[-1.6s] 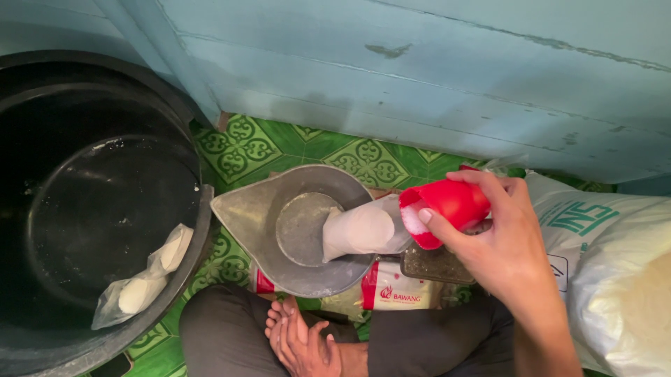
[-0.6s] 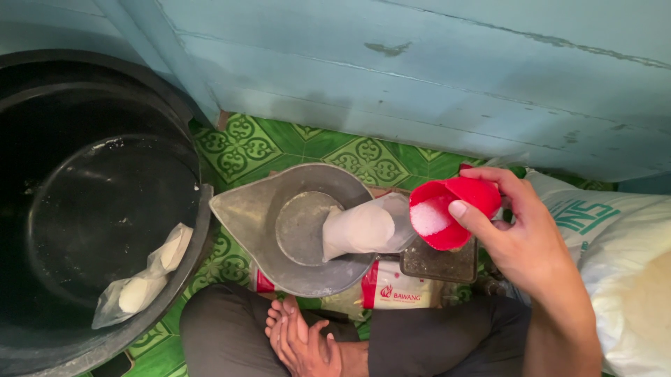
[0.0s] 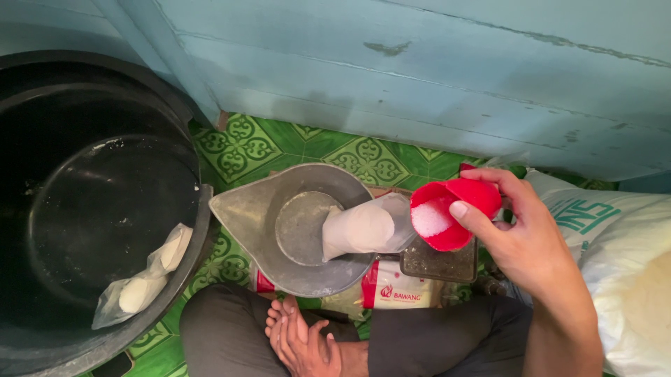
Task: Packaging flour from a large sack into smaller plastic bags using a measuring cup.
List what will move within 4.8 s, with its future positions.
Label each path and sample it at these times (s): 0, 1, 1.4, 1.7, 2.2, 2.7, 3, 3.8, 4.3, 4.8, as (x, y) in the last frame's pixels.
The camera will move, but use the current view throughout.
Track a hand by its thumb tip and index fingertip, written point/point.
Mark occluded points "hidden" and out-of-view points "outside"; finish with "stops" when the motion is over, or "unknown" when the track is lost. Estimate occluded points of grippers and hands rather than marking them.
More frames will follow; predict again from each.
right hand: (460, 211)/(466, 177) (458, 212)/(465, 179) (457, 213)/(465, 179) (458, 213)/(464, 179) (457, 213)/(464, 179) (457, 213)/(464, 179) (456, 213)/(463, 180) (440, 212)/(460, 176) (433, 213)/(456, 175) (472, 208)/(466, 180)

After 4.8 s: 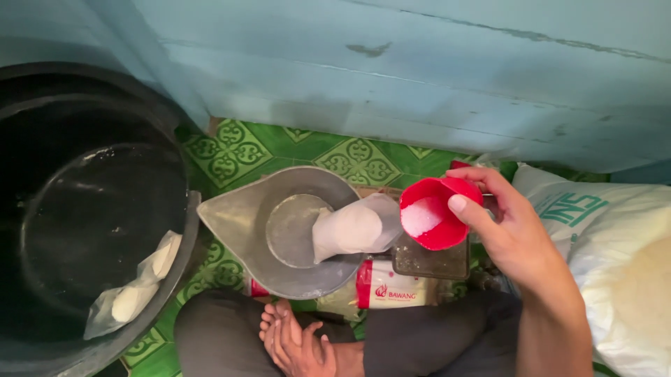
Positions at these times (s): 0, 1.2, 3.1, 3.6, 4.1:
red plastic measuring cup: (439, 212) outside outside outside outside
left hand: (330, 340)/(321, 327) (376, 337)/(374, 311) unknown
right hand: (456, 206)/(449, 178) outside outside outside (512, 284)/(511, 284)

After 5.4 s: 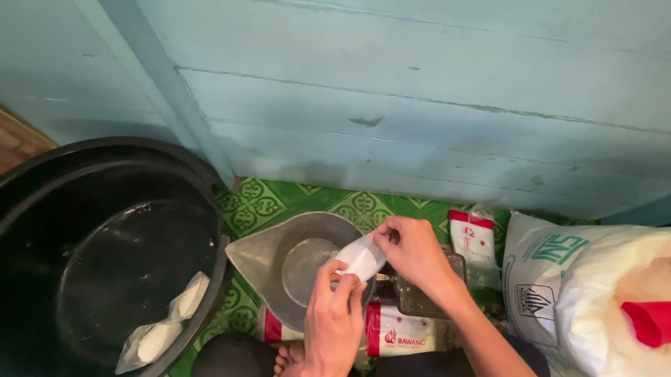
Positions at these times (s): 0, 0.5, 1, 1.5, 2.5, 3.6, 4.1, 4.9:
small plastic bag filled with flour: (359, 260) (356, 283) outside outside outside outside outside outside
left hand: (359, 291)/(358, 286) (330, 292)/(333, 279) outside outside outside outside outside outside/(381, 348)
right hand: (381, 240)/(377, 238) (396, 256)/(399, 264) outside/(445, 294) outside outside outside outside outside

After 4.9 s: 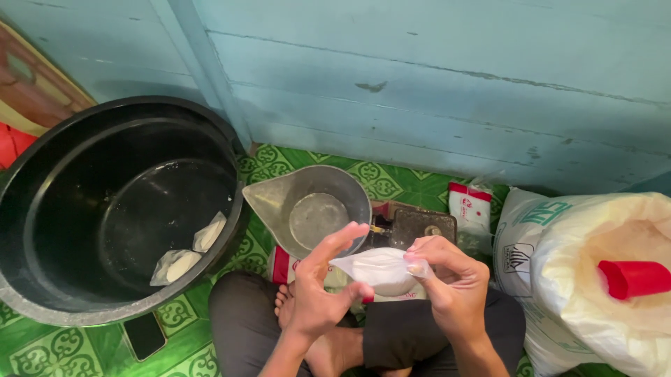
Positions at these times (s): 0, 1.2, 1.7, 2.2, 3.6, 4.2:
small plastic bag filled with flour: (381, 270) (384, 251) (378, 253) (345, 249) (14, 301) (112, 295)
left hand: (377, 291)/(363, 231) (295, 251)/(297, 246) (331, 235)/(331, 243) (343, 268)/(319, 216) outside (96, 305)/(99, 306)
right hand: (410, 269)/(410, 266) (406, 249)/(404, 242) (402, 245)/(401, 239) (367, 245)/(366, 238) (41, 284)/(35, 285) (126, 289)/(122, 294)

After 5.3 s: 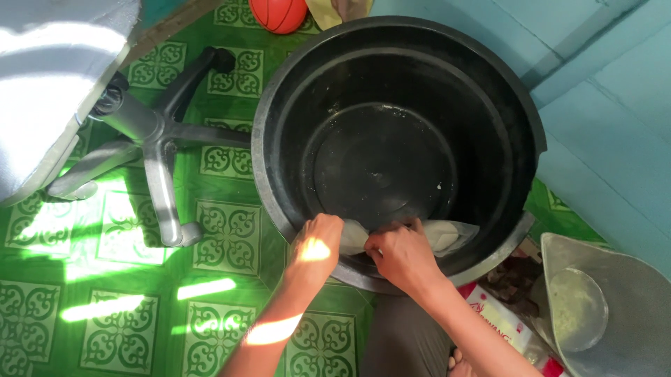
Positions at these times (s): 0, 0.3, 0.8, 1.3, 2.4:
left hand: (331, 253)/(334, 243) (327, 245)/(333, 236) (330, 235)/(336, 224) (332, 209)/(332, 206) outside/(466, 349)
right hand: (372, 250)/(371, 252) (370, 248)/(365, 249) (366, 255)/(371, 239) (417, 222)/(414, 205) outside/(459, 376)

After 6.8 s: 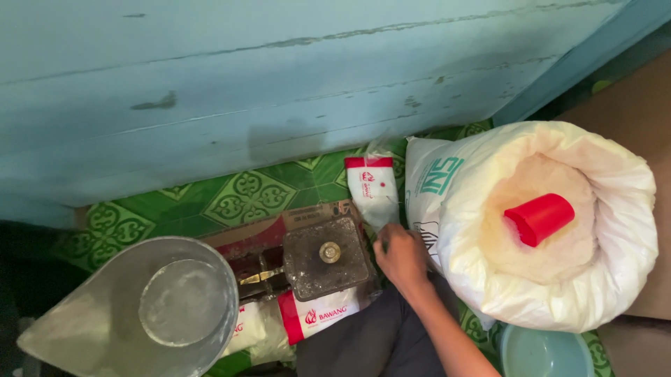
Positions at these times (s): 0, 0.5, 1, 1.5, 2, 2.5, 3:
empty clear plastic bag: (382, 218) (368, 296) outside outside outside outside outside
right hand: (379, 240)/(382, 240) (396, 287)/(387, 288) outside/(362, 366) (373, 372)/(391, 312) outside outside outside

